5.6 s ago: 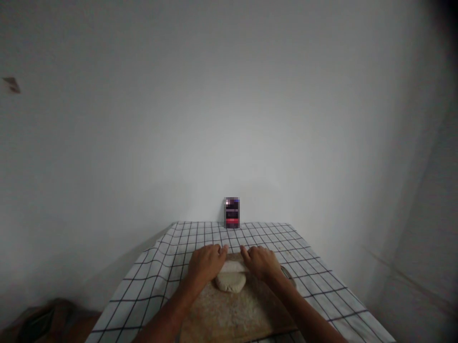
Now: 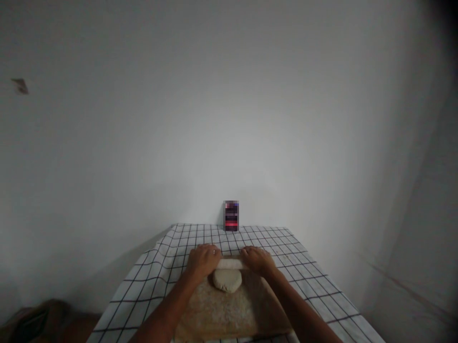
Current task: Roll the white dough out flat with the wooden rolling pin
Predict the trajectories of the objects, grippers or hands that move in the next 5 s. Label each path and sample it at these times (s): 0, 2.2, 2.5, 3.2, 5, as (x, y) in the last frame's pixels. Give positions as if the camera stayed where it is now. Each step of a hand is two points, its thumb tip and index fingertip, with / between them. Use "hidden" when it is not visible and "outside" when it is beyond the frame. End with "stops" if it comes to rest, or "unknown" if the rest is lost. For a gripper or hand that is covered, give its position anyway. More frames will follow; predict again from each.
left hand: (215, 255)/(217, 257) (199, 327)/(197, 280) unknown
right hand: (244, 253)/(243, 258) (256, 261)/(258, 277) (253, 259)/(254, 277) (250, 249)/(247, 255) (247, 253)/(242, 253)

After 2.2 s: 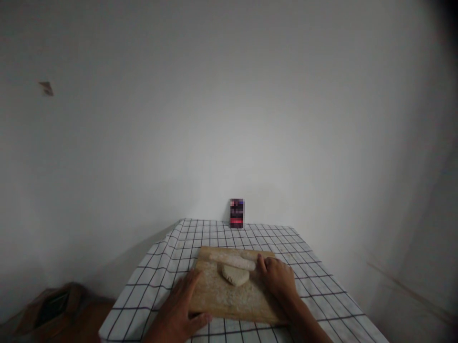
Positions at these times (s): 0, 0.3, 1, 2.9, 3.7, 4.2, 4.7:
wooden rolling pin: (236, 261) (238, 262) (238, 256) (239, 255) (236, 275) (238, 260) (237, 257)
right hand: (260, 257)/(263, 273) (257, 255)/(259, 272) (254, 245)/(252, 251) (252, 250)/(247, 249) (253, 265)/(255, 276) (251, 251)/(249, 256) (250, 246)/(250, 252)

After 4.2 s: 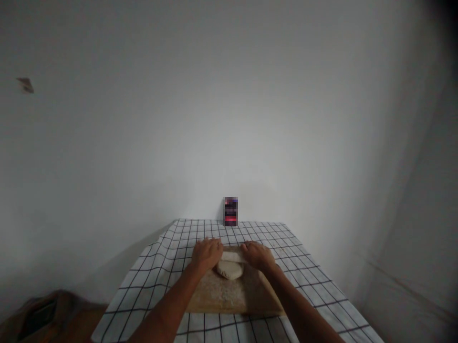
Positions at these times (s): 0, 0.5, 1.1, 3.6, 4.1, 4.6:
wooden rolling pin: (232, 256) (231, 254) (231, 262) (230, 267) (231, 254) (231, 253)
right hand: (244, 247)/(243, 252) (244, 242)/(244, 248) (247, 254)/(246, 263) unknown

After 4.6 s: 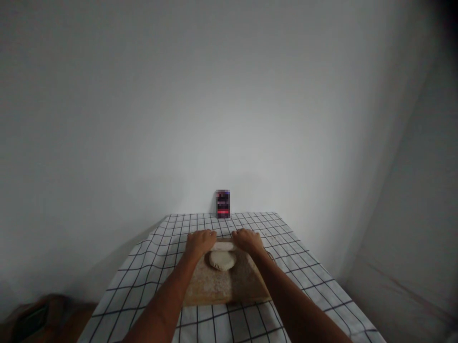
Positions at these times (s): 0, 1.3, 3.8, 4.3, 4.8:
wooden rolling pin: (223, 246) (224, 250) (229, 249) (230, 250) (228, 260)
left hand: (211, 237)/(212, 239) (212, 239)/(211, 240) (217, 237)/(216, 239) (217, 239)/(216, 241) (215, 249)/(216, 248)

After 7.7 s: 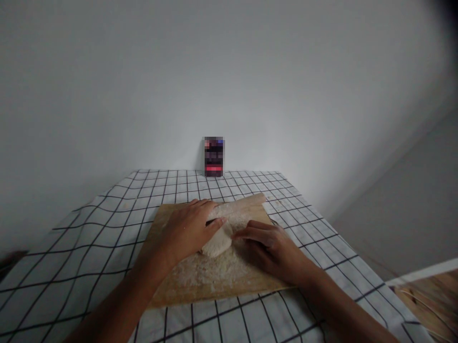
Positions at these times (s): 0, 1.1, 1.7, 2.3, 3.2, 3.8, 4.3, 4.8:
right hand: (246, 240)/(232, 242) (285, 195)/(290, 213) (244, 243)/(231, 240) (245, 245)/(232, 243) (244, 247)/(229, 243) (245, 246)/(231, 242) stops

